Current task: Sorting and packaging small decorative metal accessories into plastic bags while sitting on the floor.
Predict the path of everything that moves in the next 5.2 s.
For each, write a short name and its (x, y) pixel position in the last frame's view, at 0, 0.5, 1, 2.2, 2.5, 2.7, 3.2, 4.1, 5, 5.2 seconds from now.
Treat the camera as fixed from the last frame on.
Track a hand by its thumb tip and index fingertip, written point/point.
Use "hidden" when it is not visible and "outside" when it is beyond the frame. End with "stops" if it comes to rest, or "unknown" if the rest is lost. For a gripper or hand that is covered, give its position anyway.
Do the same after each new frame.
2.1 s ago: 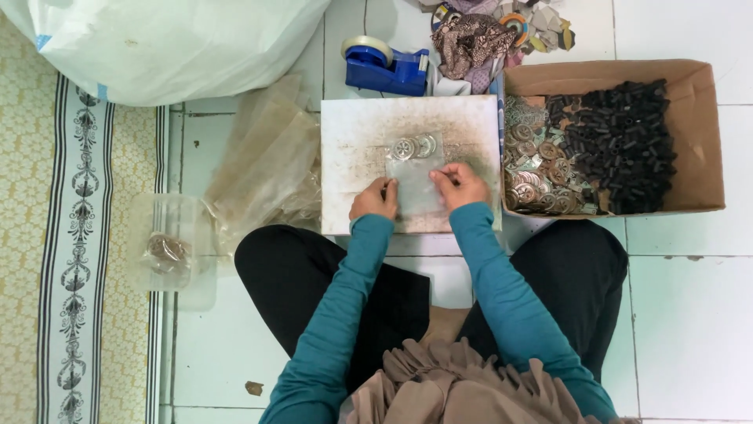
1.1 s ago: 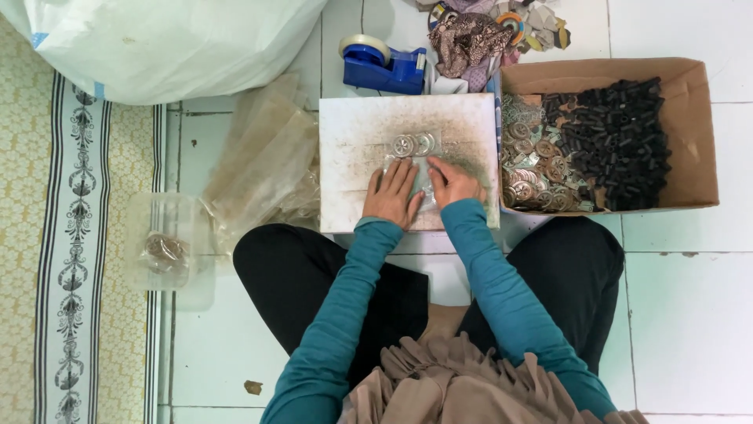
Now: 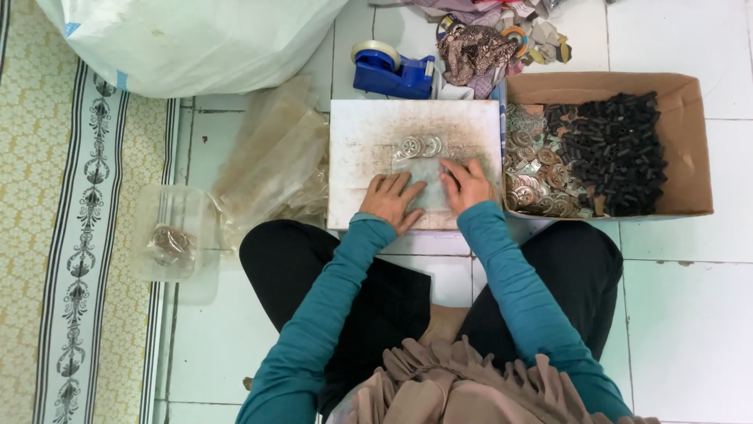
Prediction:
left hand: (423, 210)/(423, 184) (422, 208)/(418, 189) (405, 174)/(400, 167) (405, 167)/(409, 167) (410, 179)/(412, 165) (412, 185)/(413, 166) (412, 191)/(411, 172) (408, 178)/(406, 176) (400, 173)/(395, 175) (398, 175)/(392, 177)
right hand: (445, 173)/(442, 162) (428, 215)/(430, 190) (442, 174)/(447, 171) (451, 167)/(444, 163) (451, 166)/(446, 163) (441, 173)/(437, 165) (431, 185)/(431, 174) (436, 180)/(441, 175) (445, 174)/(450, 172) (444, 173)/(450, 173)

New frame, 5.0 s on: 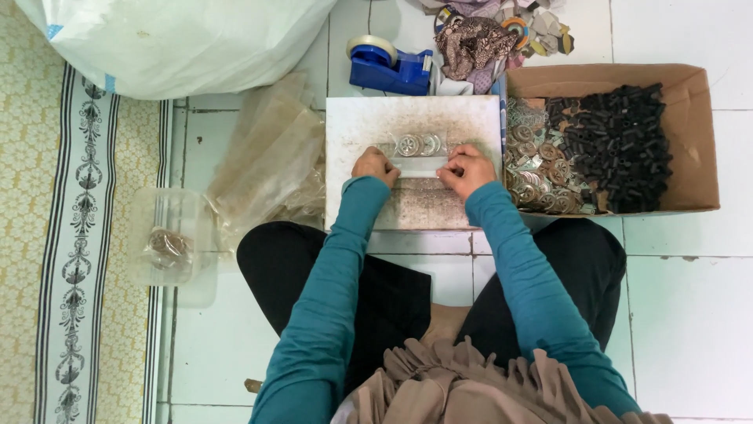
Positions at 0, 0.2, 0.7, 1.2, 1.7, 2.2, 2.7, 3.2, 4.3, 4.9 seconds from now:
left hand: (396, 170)/(391, 171) (394, 171)/(387, 173) (393, 169)/(401, 167) (398, 181)/(402, 177) (398, 174)/(395, 175) (392, 171)/(384, 173) (388, 161)/(386, 158) (402, 171)/(406, 168) (395, 164)/(385, 171) (399, 163)/(399, 164)

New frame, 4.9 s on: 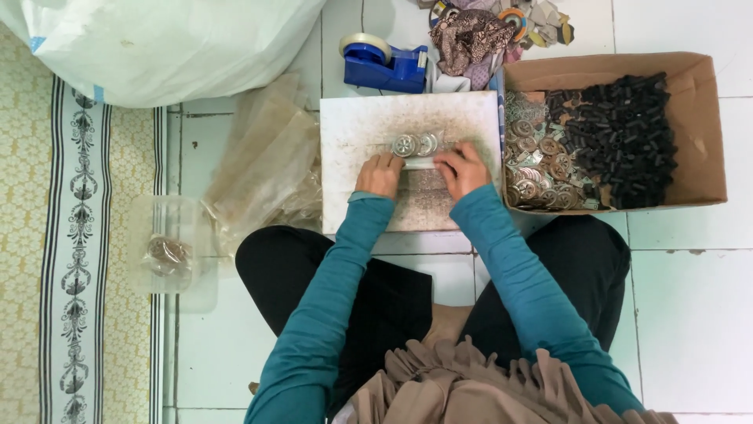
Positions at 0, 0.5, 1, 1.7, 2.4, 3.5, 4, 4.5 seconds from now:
blue tape dispenser: (385, 66) (385, 66) (385, 66) (385, 66) (385, 66) (381, 70) (398, 74) (400, 73)
left hand: (398, 165)/(398, 165) (400, 164)/(397, 164) (398, 160)/(389, 162) (402, 160)/(414, 156) stops
right hand: (438, 161)/(436, 160) (432, 165)/(435, 157) (438, 152)/(443, 151) (436, 150)/(441, 151) (441, 71)/(439, 69) (413, 57)/(421, 64) (430, 56)/(434, 60) (432, 50)/(434, 56)

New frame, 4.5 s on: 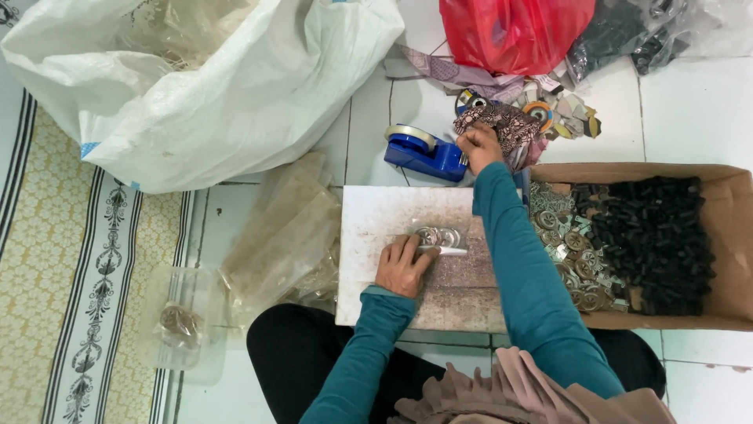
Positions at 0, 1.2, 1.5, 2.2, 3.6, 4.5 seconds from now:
right hand: (459, 135)/(460, 140) (463, 142)/(464, 145) (461, 142)/(461, 143) (461, 150)/(464, 156) (484, 246)/(447, 247) (465, 245)/(447, 244)

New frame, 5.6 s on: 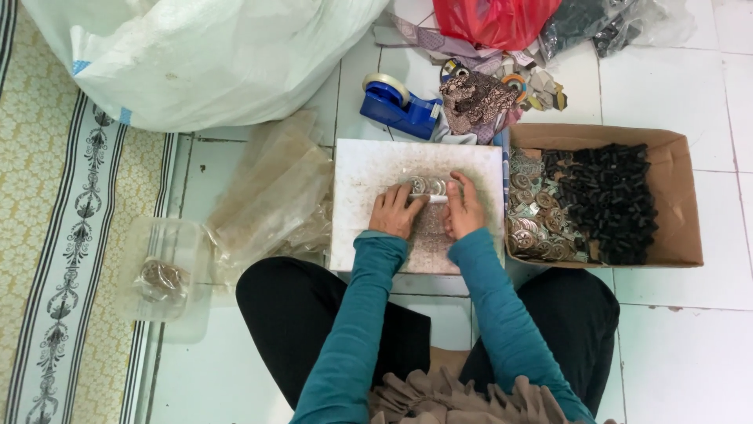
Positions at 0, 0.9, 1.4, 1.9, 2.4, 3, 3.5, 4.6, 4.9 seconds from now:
clear plastic bag of metal ornaments: (428, 190) (425, 188) (421, 189) (401, 221) (325, 265) (211, 300) (179, 289) (211, 343) (211, 343)
clear plastic container: (161, 270) (161, 270) (161, 270) (161, 270) (161, 270) (161, 270) (189, 262) (217, 313) (203, 310)
left hand: (417, 202)/(425, 197) (403, 196)/(412, 189) (385, 208)/(393, 194) (411, 223)/(398, 209) (337, 260)/(327, 250) (209, 297)/(186, 296) (199, 309)/(159, 305) (227, 356)/(191, 348) (335, 262)/(339, 244)
right hand: (451, 184)/(450, 178) (445, 205)/(447, 192) (439, 202)/(444, 199) (413, 245)/(412, 241) (352, 270)/(346, 255) (251, 297)/(225, 293) (241, 308)/(201, 303) (260, 354)/(249, 348) (382, 242)/(365, 235)

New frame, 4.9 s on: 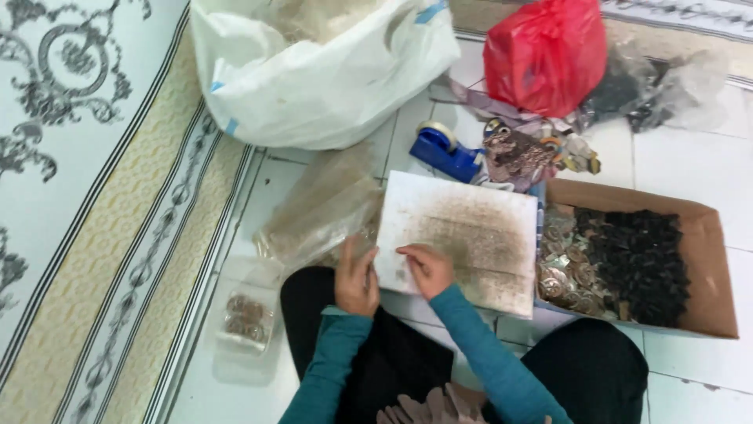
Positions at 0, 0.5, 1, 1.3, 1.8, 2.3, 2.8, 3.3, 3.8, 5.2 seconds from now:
brown patterned cloth: (519, 157) (519, 157) (511, 149) (514, 163) (483, 239) (471, 263) (467, 259) (459, 293) (487, 313) (480, 307)
left hand: (369, 264)/(376, 248) (473, 216)/(483, 203) (463, 209)/(472, 200) (464, 211)/(472, 203) (447, 214)/(461, 205) (426, 235)/(433, 224) (423, 257)/(429, 250) (463, 298)/(478, 303) (488, 325)/(486, 298) (455, 304)/(470, 297)
right hand: (412, 257)/(398, 247) (507, 179)/(506, 169) (505, 158)/(507, 151) (507, 185)/(504, 176) (450, 287)/(447, 279) (525, 259)/(553, 236) (466, 265)/(464, 263) (480, 270)/(459, 275) (527, 268)/(496, 274) (484, 320)/(476, 297)

